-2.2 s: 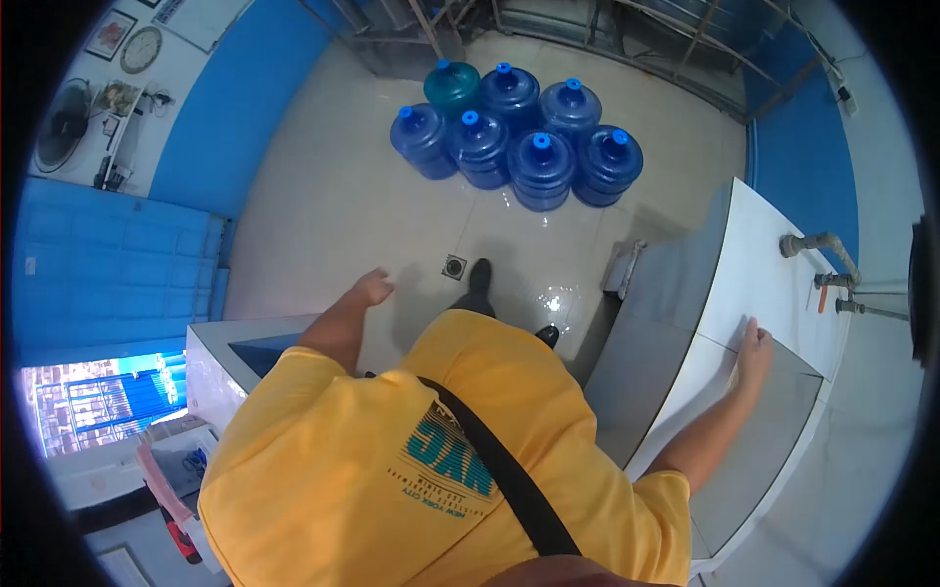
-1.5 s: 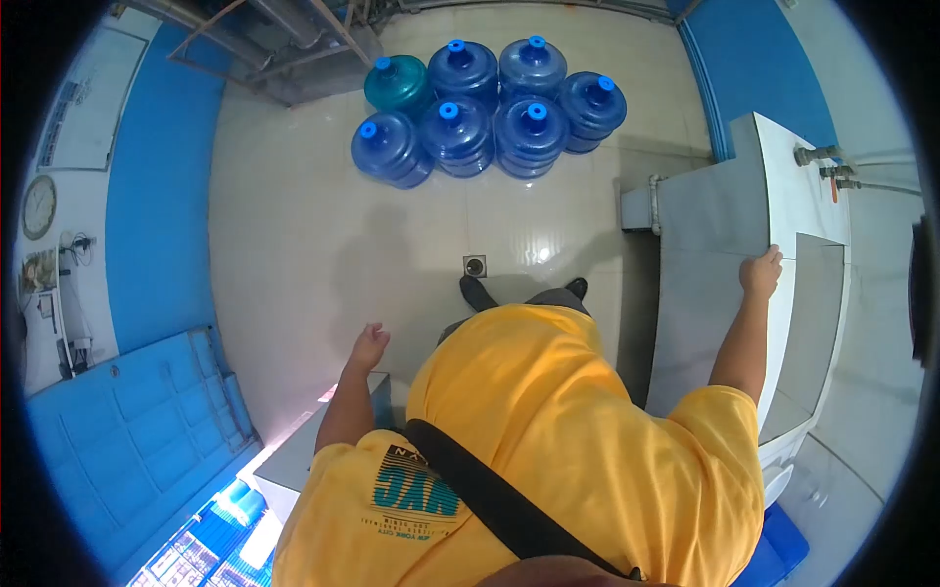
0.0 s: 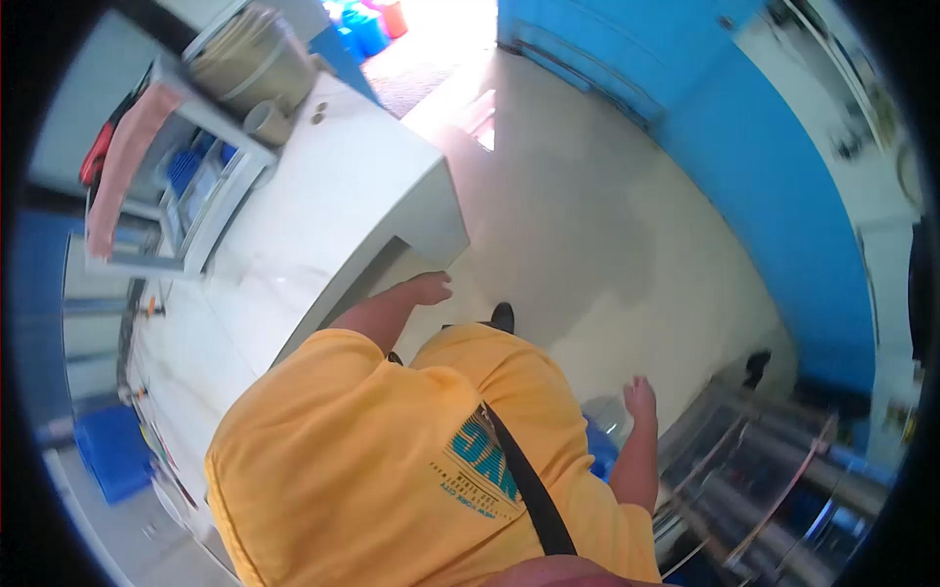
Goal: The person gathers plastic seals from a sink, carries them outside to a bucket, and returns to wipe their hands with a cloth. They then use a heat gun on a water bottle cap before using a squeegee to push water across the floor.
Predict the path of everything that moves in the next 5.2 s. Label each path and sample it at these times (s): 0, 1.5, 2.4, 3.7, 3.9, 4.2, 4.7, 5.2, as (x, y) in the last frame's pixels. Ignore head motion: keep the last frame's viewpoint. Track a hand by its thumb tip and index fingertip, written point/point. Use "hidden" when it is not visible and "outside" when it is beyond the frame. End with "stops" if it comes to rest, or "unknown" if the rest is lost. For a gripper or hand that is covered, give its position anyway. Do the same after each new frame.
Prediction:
long-handled floor squeegee: hidden (466, 160) (399, 492) (416, 541) (405, 487) (365, 534) (319, 471) (343, 440)
left hand: (449, 295)/(444, 281) (594, 434)/(588, 443) (534, 558)/(531, 558) (532, 582)/(529, 579) (529, 584)/(527, 582) outside outside (248, 536)/(230, 530)
right hand: (624, 385)/(633, 378) (487, 100)/(484, 95) (403, 445)/(402, 435) (426, 514)/(422, 511) (423, 469)/(418, 462) (374, 507)/(370, 505) (346, 450)/(343, 446) (402, 468)/(394, 452)

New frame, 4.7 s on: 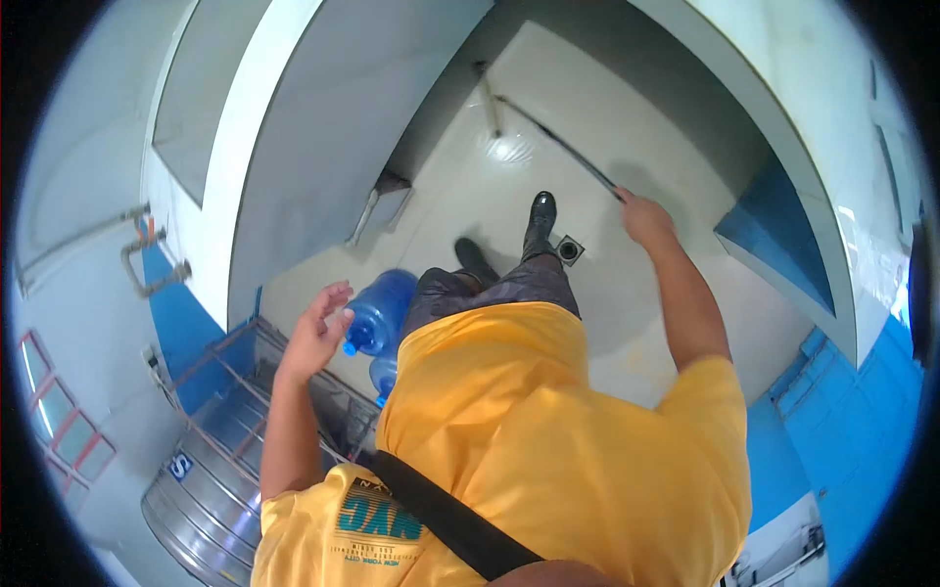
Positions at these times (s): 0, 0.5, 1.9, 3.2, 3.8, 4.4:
long-handled floor squeegee: (546, 131) (633, 195) (670, 247) (635, 155) (696, 268) (604, 85)
left hand: (350, 313)/(345, 284) outside outside outside stops
right hand: (630, 208)/(622, 192) (651, 329)/(662, 307) (676, 356)/(680, 340) (661, 282)/(659, 256) (692, 371)/(694, 360) (619, 147)/(613, 136)

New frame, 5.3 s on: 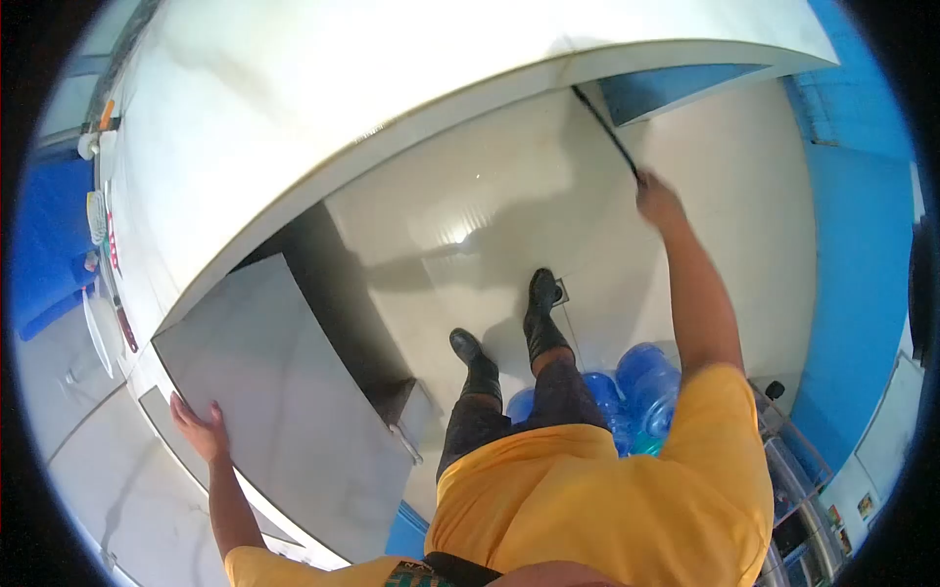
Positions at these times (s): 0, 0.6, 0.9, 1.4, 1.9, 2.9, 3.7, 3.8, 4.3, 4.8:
long-handled floor squeegee: (602, 123) (533, 236) (504, 252) (742, 239) (697, 252) (771, 352) (813, 281) (793, 355) (806, 358) (805, 398)
left hand: (207, 406)/(173, 393) (230, 306)/(172, 260) (478, 79)/outside unknown
right hand: (642, 183)/(640, 171) (628, 363)/(627, 338) (581, 294)/(579, 285) (785, 330)/(778, 311) (729, 346)/(726, 329) (736, 378)/(734, 375) (790, 321)/(785, 315) (768, 378)/(764, 375) (788, 371)/(781, 371) (791, 395)/(786, 396)

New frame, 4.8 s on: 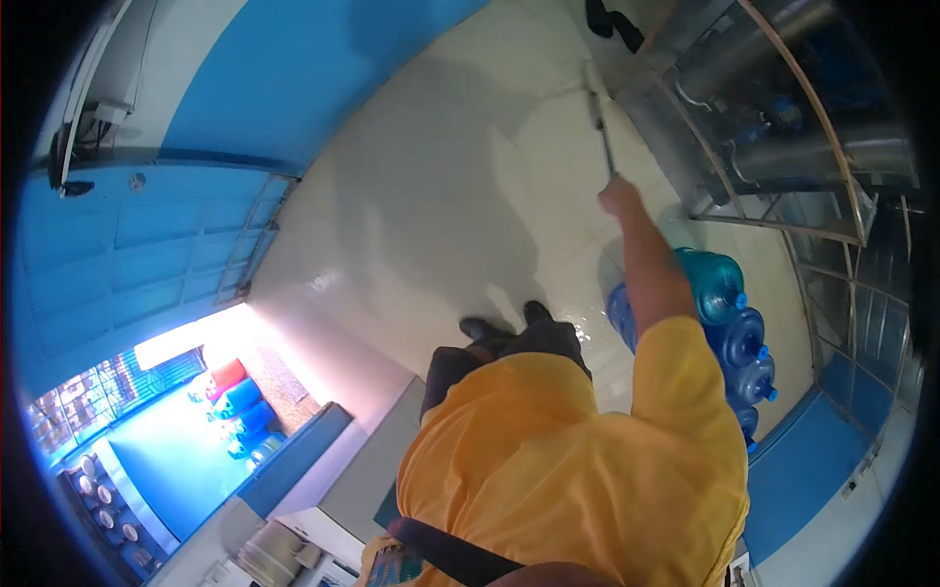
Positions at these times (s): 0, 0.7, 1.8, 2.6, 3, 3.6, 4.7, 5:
long-handled floor squeegee: (599, 125) (391, 133) outside (393, 59) outside outside outside outside
left hand: (402, 503)/(402, 498) (270, 310)/(272, 304) (296, 263)/(298, 274) (307, 265)/(310, 269) (311, 265)/(311, 270) (340, 128)/(337, 143) (373, 25)/(364, 46) (384, 14)/(377, 32)
right hand: (605, 191)/(610, 188) (436, 193)/(443, 181) (547, 22)/(553, 20) (443, 94)/(442, 87) (560, 28)/(559, 21) outside outside outside

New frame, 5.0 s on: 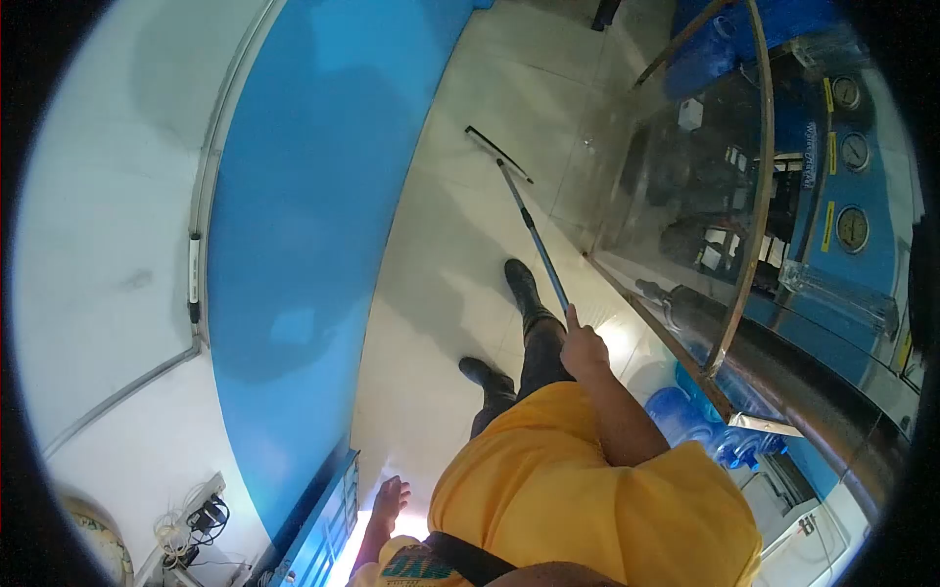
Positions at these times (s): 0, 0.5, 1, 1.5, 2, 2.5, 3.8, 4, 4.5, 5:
long-handled floor squeegee: (527, 219) (504, 83) (585, 45) (497, 30) (467, 198) (576, 118) (454, 362) (464, 291) (481, 30) (560, 22)
left hand: (397, 481)/(398, 479) (390, 497)/(390, 495) (386, 445)/(390, 447) (396, 451)/(402, 454) (394, 455)/(396, 451) (381, 458)/(382, 455) (380, 494)/(378, 485) (366, 480)/(366, 473) (386, 445)/(388, 445) (377, 414)/(378, 415)
right hand: (566, 329)/(575, 297) (538, 148)/(542, 138) (592, 106)/(601, 99) (524, 88)/(528, 80) (541, 284)/(535, 259) (603, 213)/(609, 200) (523, 422)/(520, 397) (525, 373)/(523, 358) (522, 72)/(519, 67) (621, 82)/(626, 80)

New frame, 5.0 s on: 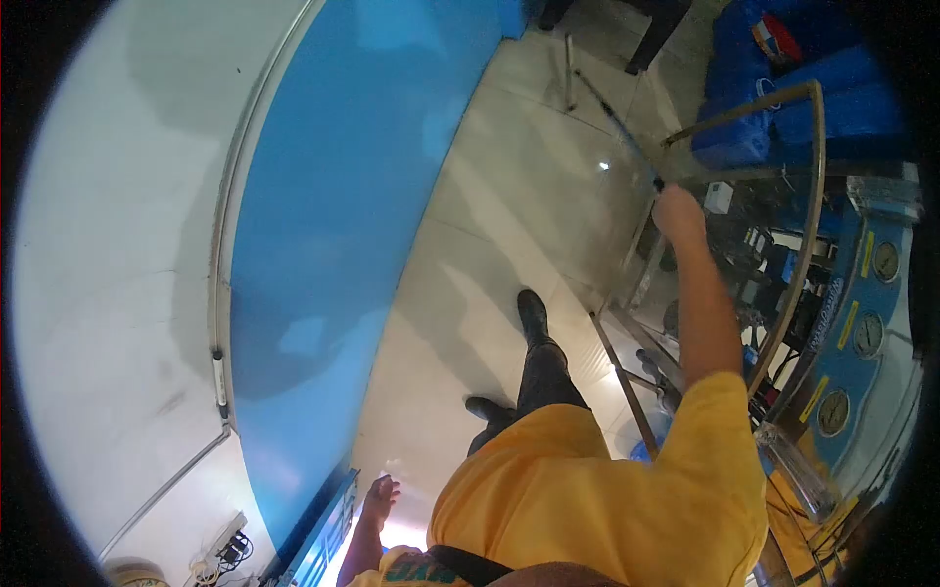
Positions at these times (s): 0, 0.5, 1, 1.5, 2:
long-handled floor squeegee: (608, 110) (526, 174) (418, 469) (463, 481) (466, 544)
left hand: (390, 481)/(390, 477) (407, 524)/(409, 521) (410, 562)/(411, 557) outside outside
right hand: (662, 198)/(668, 191) (557, 252)/(561, 241) (463, 511)/(463, 494) (529, 506)/(524, 491) (514, 554)/(511, 545)

